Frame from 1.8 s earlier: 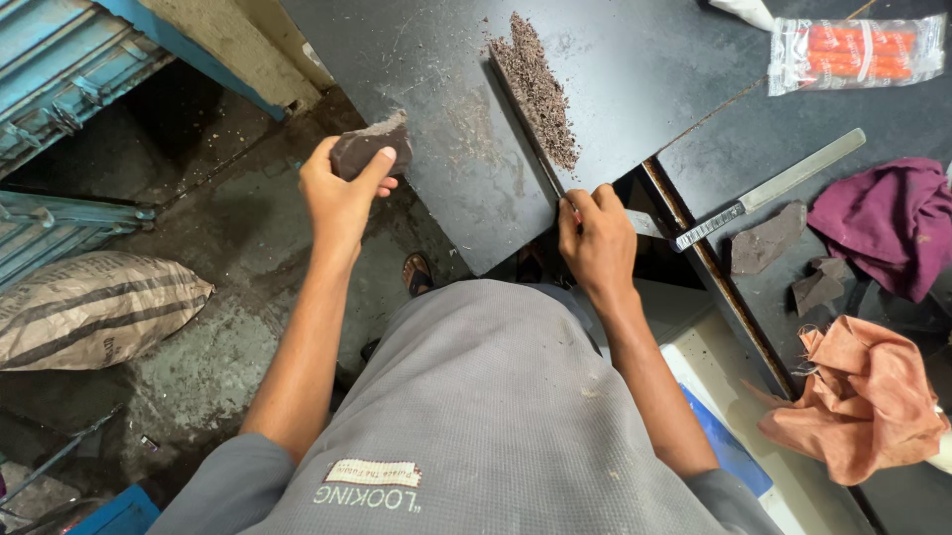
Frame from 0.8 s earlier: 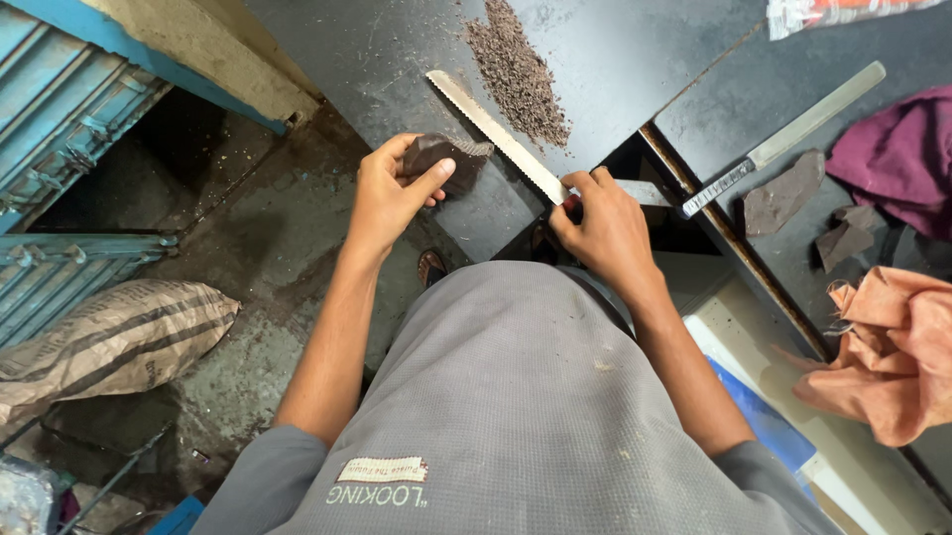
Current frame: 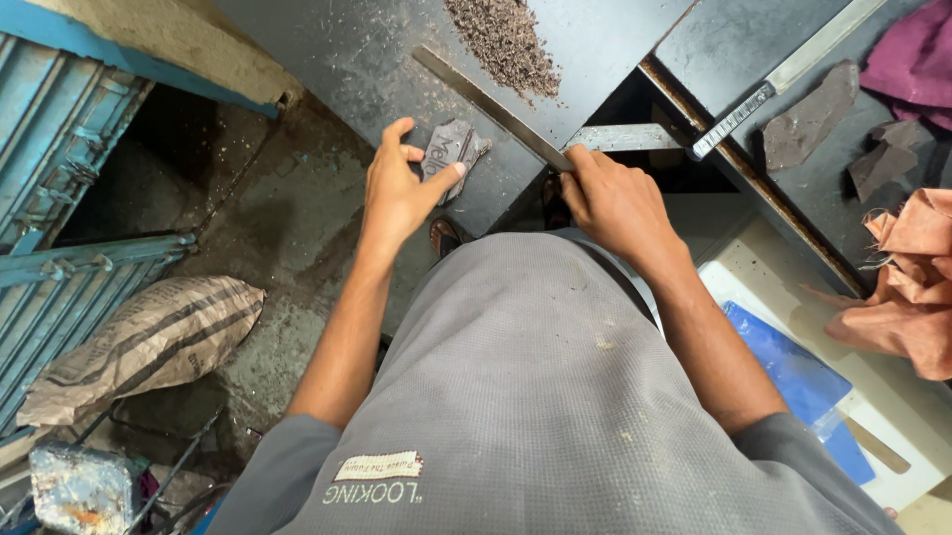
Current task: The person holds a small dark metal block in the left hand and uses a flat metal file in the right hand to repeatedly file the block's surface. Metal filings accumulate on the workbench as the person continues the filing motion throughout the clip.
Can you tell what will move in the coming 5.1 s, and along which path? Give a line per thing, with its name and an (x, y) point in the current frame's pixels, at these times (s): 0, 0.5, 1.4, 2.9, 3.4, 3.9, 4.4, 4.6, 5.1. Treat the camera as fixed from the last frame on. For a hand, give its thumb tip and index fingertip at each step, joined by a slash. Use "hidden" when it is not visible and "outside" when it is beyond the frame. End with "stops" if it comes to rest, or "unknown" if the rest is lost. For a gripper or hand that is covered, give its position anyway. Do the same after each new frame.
small dark brown embossed block: (452, 159) (470, 157) (449, 153) (475, 174) (478, 176) (482, 171) (485, 178) (487, 180) (486, 191)
long serrated blade with red handle: (495, 110) (497, 109) (482, 111) (468, 122) stops
left hand: (456, 173)/(406, 122) (440, 173)/(462, 145) (445, 139)/(428, 123) (475, 164)/(459, 129) (477, 166)/(461, 131) (480, 165)/(461, 132) (485, 170)/(461, 138) stops
right hand: (563, 177)/(576, 168) (567, 174)/(581, 166) (547, 184)/(562, 173) (527, 200)/(542, 190) (534, 204)/(545, 193) (541, 202)/(548, 192) (534, 210)/(545, 193) (531, 205)/(542, 191) (524, 204)/(539, 185)

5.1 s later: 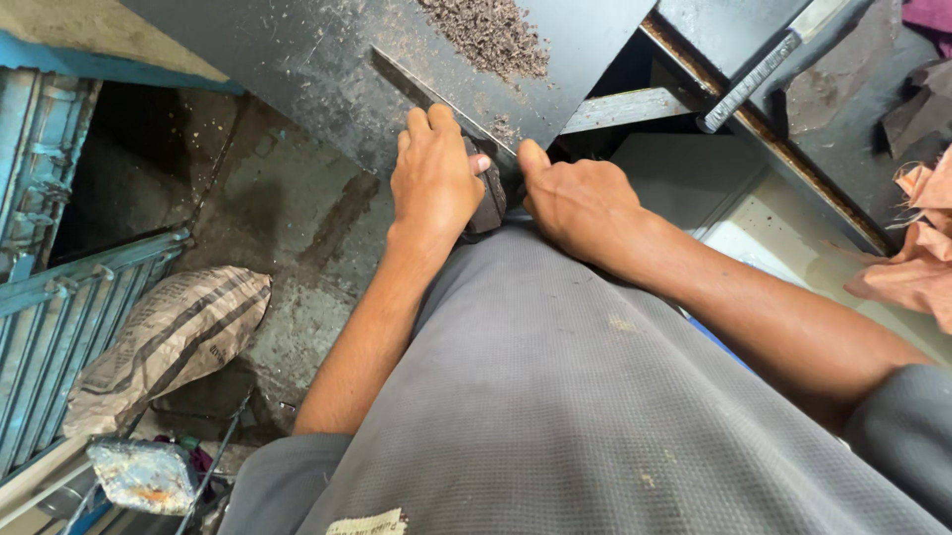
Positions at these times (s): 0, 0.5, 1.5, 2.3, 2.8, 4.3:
small dark brown embossed block: (486, 190) (486, 189) (488, 186) (457, 193) hidden hidden
long serrated blade with red handle: (451, 106) (449, 106) (443, 105) (470, 65) (468, 71) (457, 80)
left hand: (481, 161)/(448, 128) (484, 168)/(452, 133) (484, 166)/(451, 133) (450, 122)/(450, 120) (476, 122)/(482, 113) (501, 133)/(495, 127)
right hand: (532, 196)/(547, 172) (540, 188)/(550, 171) (534, 188)/(542, 170) (541, 157)/(560, 124) (548, 164)/(562, 134) (558, 174)/(555, 149)

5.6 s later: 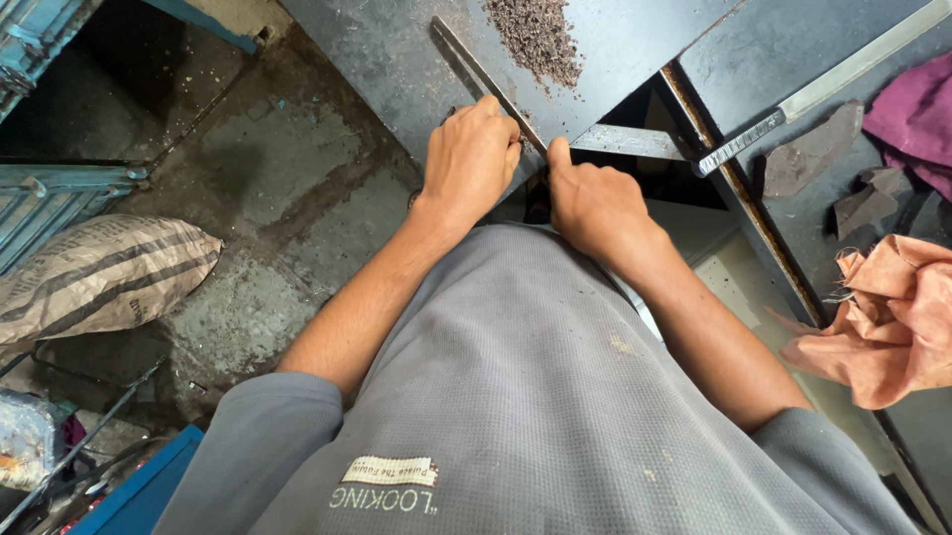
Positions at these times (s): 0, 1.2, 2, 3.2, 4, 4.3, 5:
small dark brown embossed block: hidden hidden (469, 155) (465, 123) (487, 142) (489, 150) (478, 160)
long serrated blade with red handle: (492, 86) (483, 89) (506, 81) (533, 81) (507, 75) (499, 92) (478, 79)
left hand: (515, 145)/(511, 141) (514, 145)/(509, 145) (483, 157)/(443, 91) (470, 148)/(452, 105) (468, 168)/(466, 117) (478, 181)/(470, 118) (493, 186)/(439, 134)
right hand: (566, 189)/(569, 165) (549, 191)/(552, 172) (550, 172)/(571, 158) (584, 159)/(604, 148) (559, 167)/(578, 160) (556, 169)/(574, 161) (541, 158)/(561, 151)

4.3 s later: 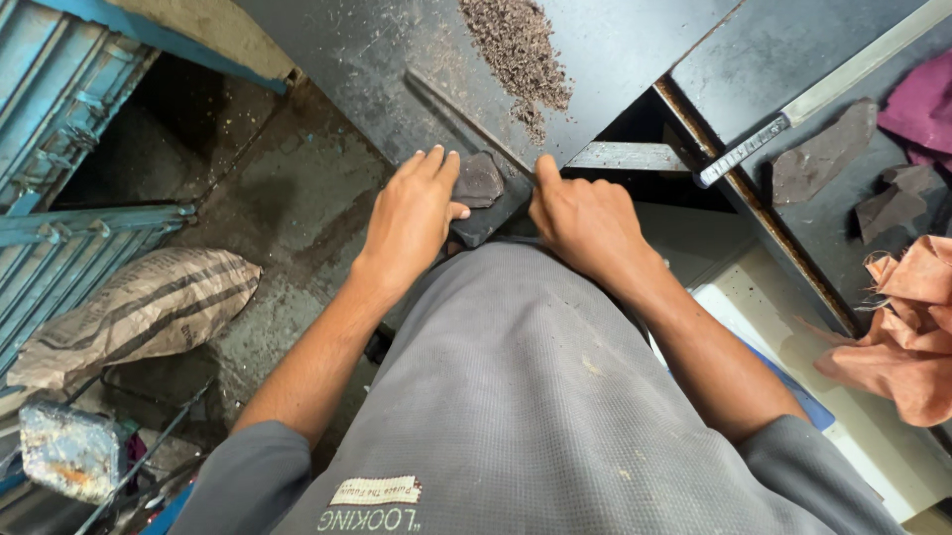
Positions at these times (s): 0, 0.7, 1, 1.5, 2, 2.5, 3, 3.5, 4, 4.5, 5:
small dark brown embossed block: (472, 180) (460, 191) (444, 163) (461, 160) (473, 164) (475, 159) (478, 159) (476, 150) (468, 133) (452, 151) (494, 171)
long serrated blade with red handle: (474, 126) (451, 117) (431, 95) (430, 114) (435, 117) (423, 108) (438, 110) (423, 89) (430, 66) (454, 96) (458, 103)
left hand: (464, 211)/(451, 152) (479, 214)/(421, 170) (435, 178)/(422, 150) (431, 180)/(435, 166) (457, 182)/(451, 179) (456, 204)/(452, 185) (450, 189)/(450, 180) (453, 175)/(450, 164) (476, 150)/(459, 148) (463, 161)/(454, 135) (467, 160)/(466, 144)
right hand: (537, 193)/(554, 185) (518, 185)/(538, 177) (517, 186)/(529, 178) (519, 214)/(519, 189) (522, 211)/(522, 190) (521, 208)/(514, 176) (538, 208)/(528, 169) (511, 184)/(510, 163) (506, 177)/(499, 125) (526, 176)/(535, 155) (556, 203)/(549, 173)

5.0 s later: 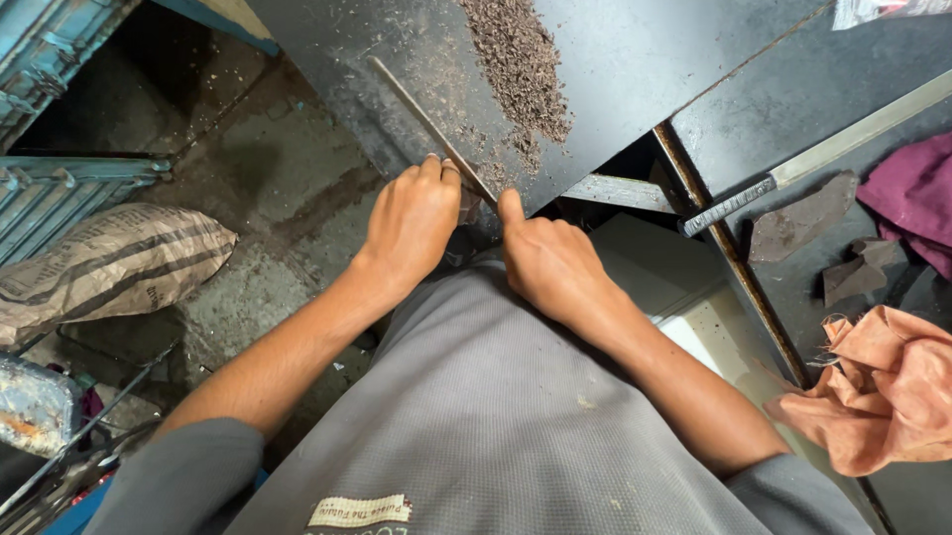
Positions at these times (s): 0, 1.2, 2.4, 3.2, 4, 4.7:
small dark brown embossed block: (466, 204) (422, 167) (452, 180) (465, 191) (464, 181) (463, 175)
long serrated blade with red handle: (437, 134) (463, 126) (432, 149) (428, 124) (426, 123) (427, 109)
left hand: (440, 189)/(441, 173) (430, 180)/(413, 163) (455, 200)/(438, 187) (448, 209)/(441, 210) (442, 208)/(437, 198) (444, 197)/(437, 183)
right hand: (522, 248)/(519, 218) (515, 224)/(533, 214) (508, 242)/(511, 231) (499, 207)/(503, 199) (491, 201)/(492, 185) (490, 200)/(491, 183)

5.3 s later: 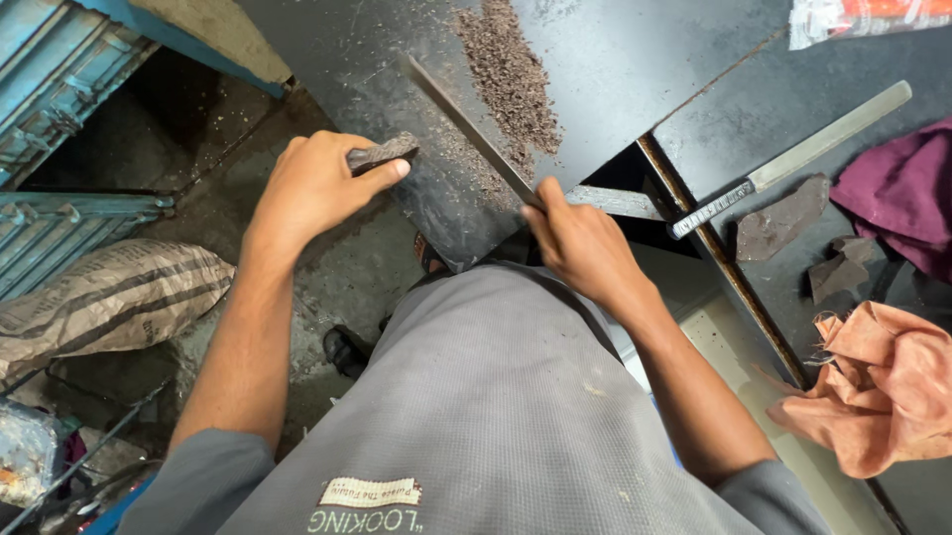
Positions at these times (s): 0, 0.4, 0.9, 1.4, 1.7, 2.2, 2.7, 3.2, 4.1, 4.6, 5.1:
small dark brown embossed block: (381, 153) (386, 177) (348, 175) (378, 152) (403, 141) (427, 152) (431, 152) (424, 156) (464, 169) stops
long serrated blade with red handle: (473, 134) (476, 160) (474, 181) (513, 111) (501, 129) (493, 137) (493, 141) (484, 158) (437, 121) (442, 107) (435, 103)
left hand: (400, 173)/(380, 165) (402, 170)/(383, 176) (342, 163)/(342, 173) (382, 140)/(371, 152) (411, 133)/(393, 144) (440, 163)/(423, 136) (431, 172)/(406, 120) (429, 173)/(419, 118) (423, 186)/(432, 170) (427, 176)/(434, 165) (428, 180)/(434, 167)
right hand: (521, 213)/(542, 208) (509, 227)/(530, 201) (549, 233)/(545, 219) (568, 172)/(576, 170) (554, 190)/(561, 186) (546, 198)/(552, 194) (542, 204)/(553, 199) (539, 226)/(554, 202) (503, 233)/(510, 222) (497, 215)/(502, 200) (491, 208)/(497, 195)

